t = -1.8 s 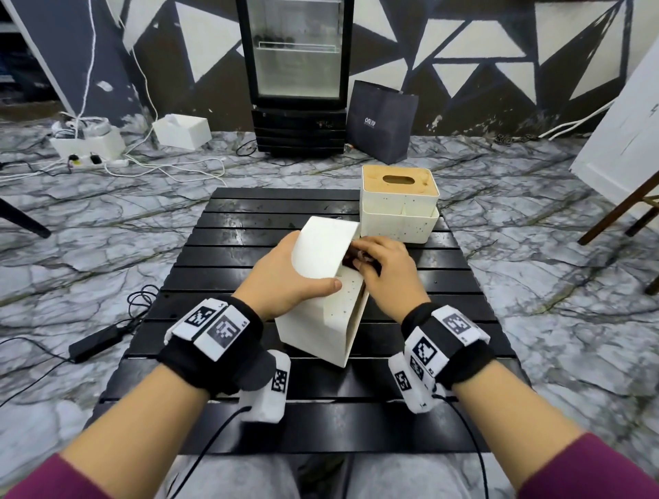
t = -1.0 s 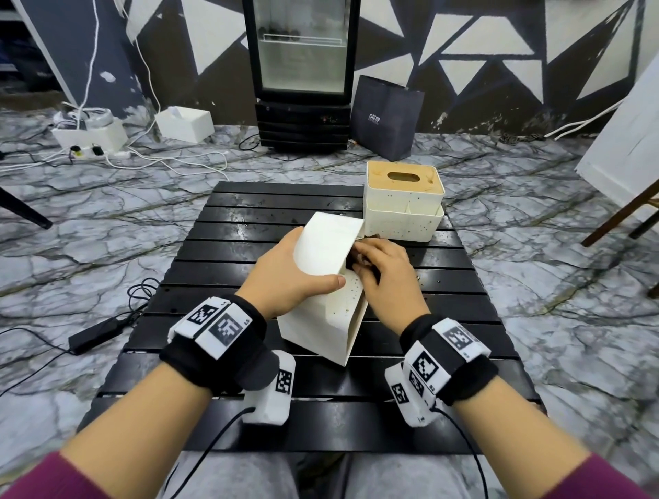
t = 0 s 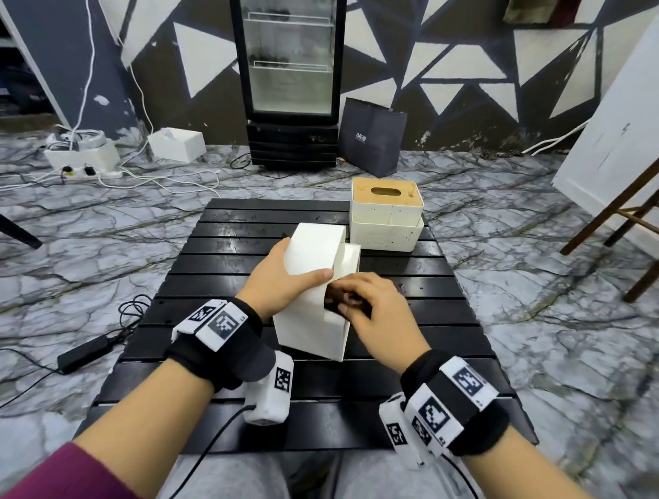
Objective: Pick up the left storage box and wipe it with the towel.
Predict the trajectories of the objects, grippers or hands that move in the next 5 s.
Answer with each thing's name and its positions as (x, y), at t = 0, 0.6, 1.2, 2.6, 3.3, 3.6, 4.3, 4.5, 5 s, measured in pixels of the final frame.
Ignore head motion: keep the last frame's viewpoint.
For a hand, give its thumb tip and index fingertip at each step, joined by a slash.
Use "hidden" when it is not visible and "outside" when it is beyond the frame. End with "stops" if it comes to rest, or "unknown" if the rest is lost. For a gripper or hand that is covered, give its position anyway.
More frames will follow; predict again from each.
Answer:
white storage box with wooden lid: (315, 292) (316, 292) (316, 292) (314, 294) (305, 298) (298, 308) (311, 332) (317, 334) (319, 332)
dark brown towel: (344, 299) (339, 299) (342, 293) hidden hidden hidden (435, 369) (435, 369) (411, 342)
left hand: (335, 270)/(314, 245) (335, 272)/(308, 243) (330, 272)/(306, 243) (311, 242)/(305, 232) (269, 257)/(257, 253) (265, 298)/(253, 252) (274, 362)/(269, 305) (282, 367)/(273, 317) (289, 346)/(273, 290)
right hand: (343, 305)/(331, 284) (336, 302)/(328, 282) (339, 296)/(330, 275) (325, 307)/(311, 282) (342, 286)/(347, 257) (338, 316)/(352, 262) (351, 370)/(361, 322) (356, 381)/(363, 339) (397, 345)/(394, 317)

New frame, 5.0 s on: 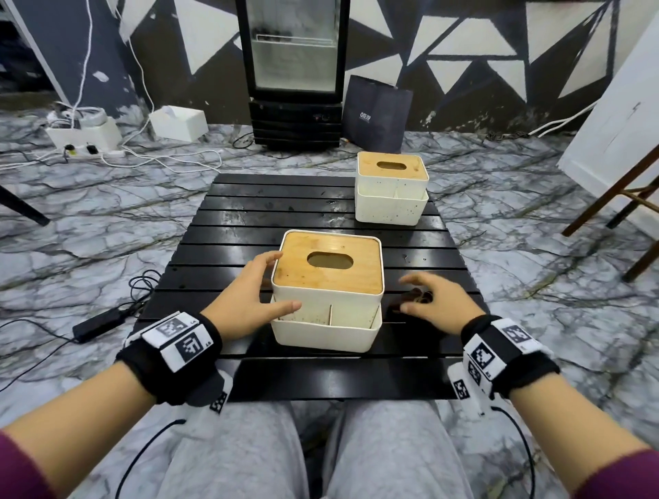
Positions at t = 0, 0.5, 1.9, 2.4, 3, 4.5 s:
white storage box with wooden lid: (327, 292) (330, 291) (333, 287) (329, 284) (321, 280) (328, 278)
dark brown towel: (415, 298) (410, 294) (361, 263) (361, 237) (358, 280) (346, 253)
left hand: (300, 304)/(284, 254) (319, 261)/(291, 235) (324, 253)/(292, 223) (335, 273)/(299, 224) (298, 246)/(284, 214) (326, 257)/(301, 222)
right hand: (401, 306)/(398, 281) (411, 298)/(397, 282) (369, 273)/(351, 259) (367, 248)/(353, 235) (360, 295)/(338, 280) (357, 265)/(340, 250)

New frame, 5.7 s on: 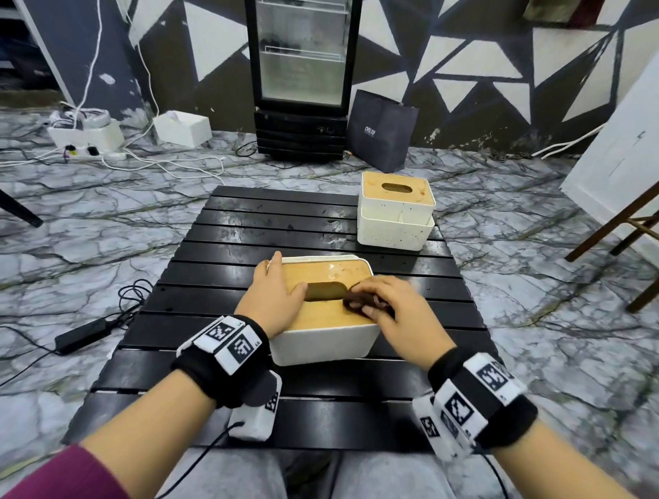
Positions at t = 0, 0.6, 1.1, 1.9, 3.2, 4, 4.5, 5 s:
dark brown towel: (361, 302) (356, 284) (354, 287) (355, 284) (342, 311) (332, 307) (327, 285) (332, 309)
left hand: (304, 279)/(276, 247) (306, 279)/(285, 245) (306, 280)/(287, 246) (308, 281)/(290, 246) (310, 290)/(289, 254) stops
right hand: (363, 314)/(348, 298) (358, 291)/(342, 276) (356, 292)/(339, 278) (357, 288)/(343, 273) (342, 324)/(326, 297) (345, 315)/(319, 300) (342, 284)/(321, 269) (346, 305)/(320, 292)

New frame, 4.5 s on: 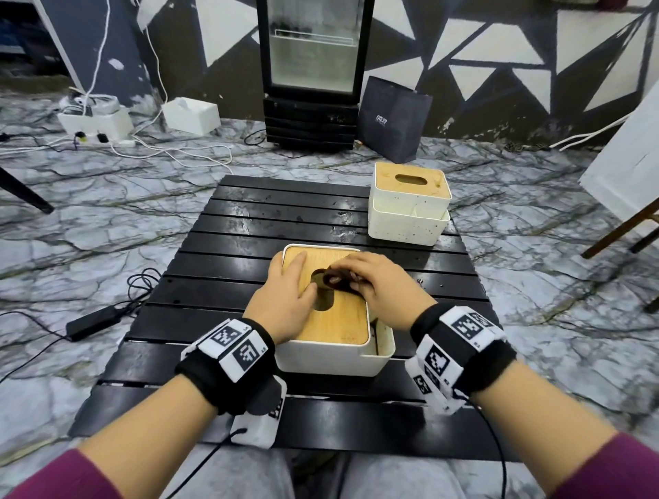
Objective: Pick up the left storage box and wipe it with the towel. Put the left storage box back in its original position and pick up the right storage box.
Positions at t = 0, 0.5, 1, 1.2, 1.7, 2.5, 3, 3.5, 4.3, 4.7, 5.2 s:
white storage box with wooden lid: (332, 312) (331, 311) (331, 311) (337, 314) (337, 306) (336, 300) (329, 296) (283, 234) (267, 197) stops
dark brown towel: (338, 281) (342, 307) (344, 273) (347, 274) (378, 295) (435, 352) hidden hidden hidden hidden hidden
left hand: (314, 280)/(303, 247) (315, 281)/(303, 249) (328, 277)/(308, 252) (368, 305)/(335, 286) (319, 314)/(319, 287) (311, 329)/(304, 275) (294, 340)/(293, 281) (246, 254)/(248, 220) (233, 206)/(234, 174) (231, 207)/(232, 176) (276, 201)/(272, 164)
right hand: (353, 280)/(331, 264) (358, 303)/(330, 289) (355, 272)/(333, 256) (361, 273)/(337, 256) (384, 299)/(363, 279) (438, 361)/(424, 338) (366, 335)/(359, 289) (307, 253)/(306, 222) (284, 208)/(287, 183) (283, 210)/(285, 185) (325, 218)/(324, 183)

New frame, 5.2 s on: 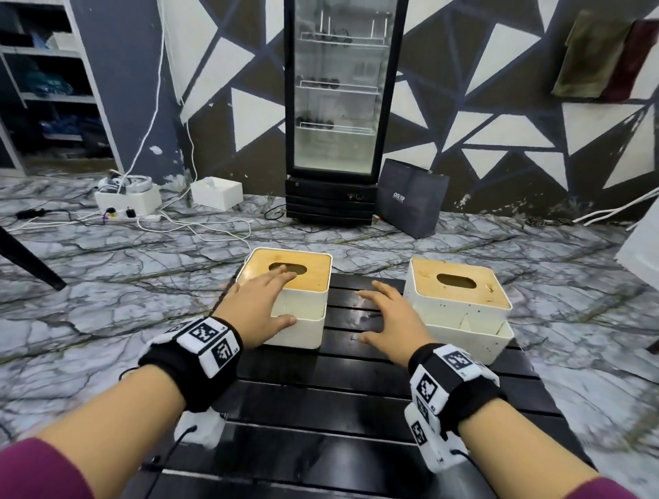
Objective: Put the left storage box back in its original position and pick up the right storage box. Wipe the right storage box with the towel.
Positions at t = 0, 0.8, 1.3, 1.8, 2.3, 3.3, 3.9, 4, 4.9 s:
speckled white storage box with wooden lid: (459, 309) (457, 310) (449, 328) (414, 408) outside outside (409, 480) (404, 479) (388, 494)
left hand: (299, 314)/(296, 268) (431, 332)/(437, 290) (413, 349)/(424, 311) (366, 454)/(381, 396) outside outside/(468, 456) outside/(427, 386) outside/(408, 382) outside/(380, 382)
right hand: (358, 334)/(357, 289) (496, 341)/(493, 302) (490, 367)/(490, 330) (472, 476)/(471, 418) outside outside outside outside outside

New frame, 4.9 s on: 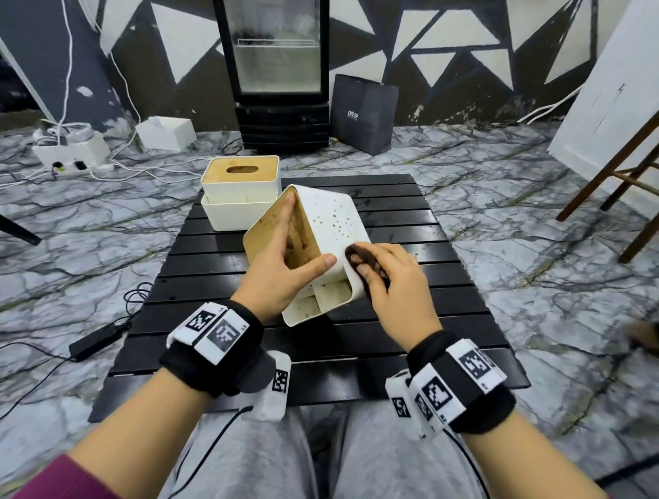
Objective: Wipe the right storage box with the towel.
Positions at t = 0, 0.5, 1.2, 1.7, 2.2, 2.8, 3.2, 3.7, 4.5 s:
dark brown towel: (364, 262) (367, 262) (354, 266) (341, 251) (344, 235) (350, 222) (351, 214) (353, 211) (348, 246)
left hand: (335, 257)/(290, 185) (334, 256)/(295, 185) (334, 264)/(294, 189) (340, 267)/(308, 188) (340, 269)/(314, 189) (338, 268)/(313, 187) (336, 265)/(309, 186) (337, 257)/(307, 184) (330, 249)/(298, 184)
right hand: (362, 266)/(354, 246) (368, 266)/(361, 243) (354, 270)/(345, 245) (343, 255)/(332, 229) (347, 237)/(337, 212) (352, 225)/(344, 198) (356, 222)/(345, 194) (357, 220)/(348, 194) (352, 256)/(343, 229)

